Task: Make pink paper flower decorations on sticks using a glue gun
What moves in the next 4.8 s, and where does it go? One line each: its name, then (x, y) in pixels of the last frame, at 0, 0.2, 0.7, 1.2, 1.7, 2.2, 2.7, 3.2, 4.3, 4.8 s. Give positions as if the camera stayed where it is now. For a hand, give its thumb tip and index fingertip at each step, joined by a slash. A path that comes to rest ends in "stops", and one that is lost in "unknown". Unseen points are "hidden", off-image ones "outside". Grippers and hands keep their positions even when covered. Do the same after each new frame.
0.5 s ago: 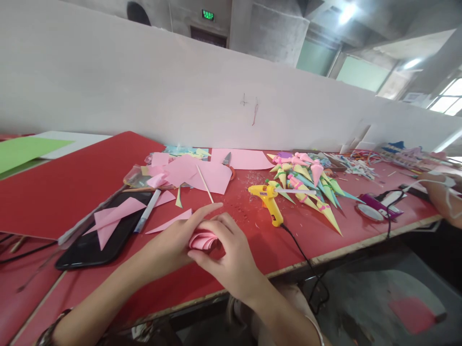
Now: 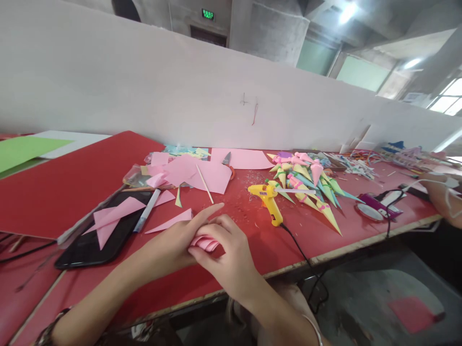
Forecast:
pink paper swirl flower: (205, 243) (206, 241) (220, 226) (222, 222) (222, 221) (222, 220) (222, 221) (222, 222) (230, 224) (229, 219)
pink paper cone: hidden hidden hidden hidden hidden hidden hidden hidden (191, 216) (201, 221)
left hand: (197, 248)/(220, 209) (206, 247)/(222, 212) (211, 235)/(214, 220) (211, 228)/(219, 216) (213, 224)/(218, 216) (213, 222)/(218, 213) (212, 223)/(217, 218) (212, 225)/(214, 222) (187, 221)/(192, 222) (200, 225)/(207, 209)
right hand: (191, 249)/(190, 240) (195, 244)/(192, 238) (213, 227)/(213, 222) (217, 221)/(215, 212) (214, 222)/(216, 216) (216, 220)/(217, 216) (216, 223)/(218, 217) (217, 223)/(219, 218) (240, 219)/(236, 214) (224, 220)/(228, 215)

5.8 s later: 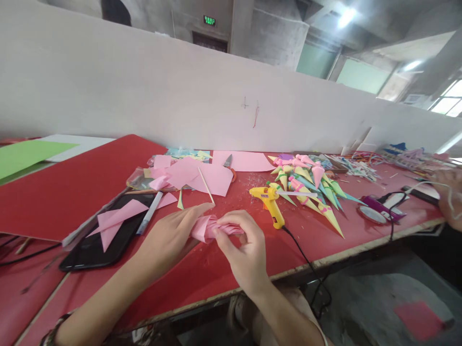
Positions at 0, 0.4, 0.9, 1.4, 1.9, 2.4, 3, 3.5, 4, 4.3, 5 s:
pink paper swirl flower: (225, 229) (225, 230) (221, 230) (214, 232) (197, 236) (202, 241) (208, 239) (217, 221) (227, 213) (225, 203) (221, 201)
pink paper cone: (201, 228) (205, 231) (204, 232) (199, 234) (189, 244) (193, 247) (202, 249) (214, 235) (218, 227) (217, 220) (216, 219)
left hand: (204, 229)/(211, 208) (201, 228)/(217, 211) (205, 230)/(217, 210) (202, 238)/(213, 218) (214, 245)/(203, 247) unknown
right hand: (217, 229)/(216, 227) (214, 230)/(211, 229) (213, 232)/(208, 227) (202, 251)/(209, 209) (195, 258)/(207, 212) (196, 258)/(204, 233) (194, 259)/(200, 235) (207, 238)/(208, 231) (214, 229)/(211, 230) (209, 233)/(205, 227) (206, 237)/(200, 230)

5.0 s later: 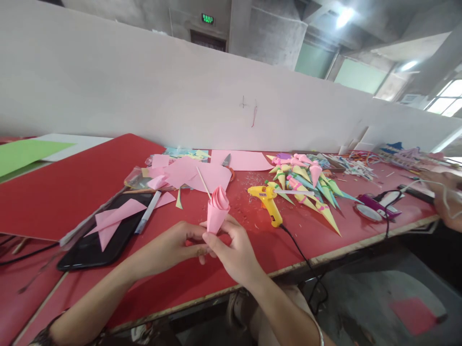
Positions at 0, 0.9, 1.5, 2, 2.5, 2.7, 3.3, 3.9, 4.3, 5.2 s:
pink paper swirl flower: (219, 200) (216, 196) (196, 223) (201, 249) (200, 229) (200, 212) (192, 213) (192, 211) (194, 214) (194, 219)
pink paper cone: (214, 218) (211, 215) (196, 237) (208, 261) (200, 242) (209, 227) (205, 223) (202, 220) (204, 223) (206, 226)
left hand: (214, 247)/(210, 262) (208, 242)/(205, 258) (213, 240)/(214, 217) (217, 250)/(222, 249) (210, 251)/(214, 209) (196, 221)/(200, 202) (187, 210)/(193, 208) (182, 207)/(189, 207) (186, 212)/(192, 214) (193, 222)/(200, 219)
right hand: (204, 235)/(198, 229) (205, 233)/(199, 239) (202, 241)/(201, 240) (208, 247)/(201, 246) (198, 249)/(198, 254) (206, 238)/(209, 250) (212, 234)/(209, 237) (212, 229)/(206, 229) (214, 225)/(205, 238) (210, 225)/(203, 234)

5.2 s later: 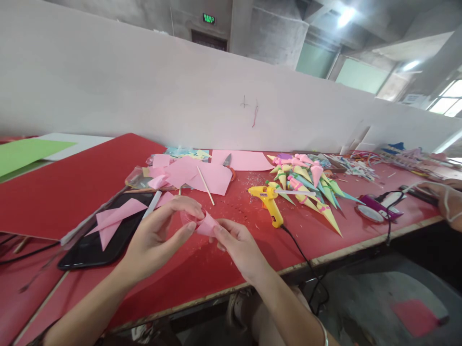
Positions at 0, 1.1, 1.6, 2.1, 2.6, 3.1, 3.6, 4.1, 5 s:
pink paper swirl flower: (195, 219) (191, 228) (201, 241) (206, 241) (203, 245) (204, 216) (194, 197) (190, 188) (187, 188)
pink paper cone: (206, 226) (196, 240) (202, 257) (209, 254) (205, 259) (206, 234) (202, 219) (198, 210) (196, 210)
left hand: (194, 221)/(201, 219) (210, 235)/(211, 190) (217, 251)/(217, 200) (210, 244)/(220, 233) (215, 245)/(220, 236) (214, 241)/(213, 235) (212, 233)/(210, 239) (210, 226)/(207, 237) (211, 228)/(211, 230)
right hand: (211, 225)/(204, 234) (200, 241)/(197, 215) (194, 255)/(192, 234) (201, 247)/(197, 233) (199, 250)/(196, 236) (196, 248)/(196, 256) (202, 240)/(196, 254) (201, 240)/(195, 254) (201, 237)/(192, 255)

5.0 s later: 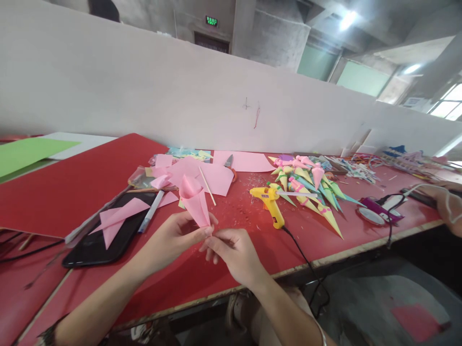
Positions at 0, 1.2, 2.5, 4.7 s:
pink paper swirl flower: (191, 188) (188, 198) (225, 192) (216, 208)
pink paper cone: (199, 210) (195, 219) (224, 206) (214, 222)
left hand: (213, 228)/(213, 229) (211, 228)/(205, 231) (212, 237)/(215, 237) (161, 181)/(161, 168)
right hand: (204, 236)/(195, 254) (199, 244)/(196, 257) (221, 226)/(221, 243) (213, 236)/(215, 245)

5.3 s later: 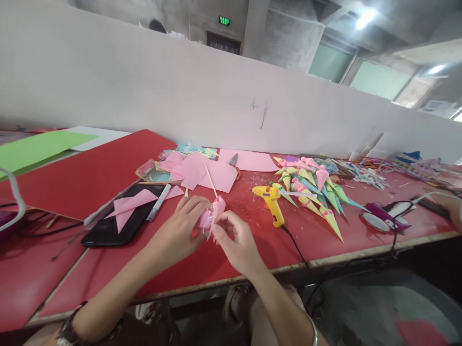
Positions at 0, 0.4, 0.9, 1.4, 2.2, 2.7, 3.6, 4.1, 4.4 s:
small plastic bag of pink clay: (207, 220) (204, 226) (209, 224) (210, 222) (209, 222) (210, 224) (210, 228) (210, 229) (208, 231)
left hand: (201, 229)/(213, 216) (199, 235)/(211, 224) (196, 231)/(213, 207) (212, 227)/(202, 242) (209, 226)/(202, 245) (211, 226)/(203, 245) (216, 224)/(210, 234) (216, 226)/(209, 235) (215, 228)/(205, 241)
right hand: (213, 226)/(213, 230) (210, 232)/(209, 239) (213, 229)/(214, 238) (209, 238)/(208, 244) (208, 236)/(212, 238) (208, 236)/(212, 240) (205, 234)/(215, 238) (208, 238)/(216, 239) (207, 241)/(212, 242)

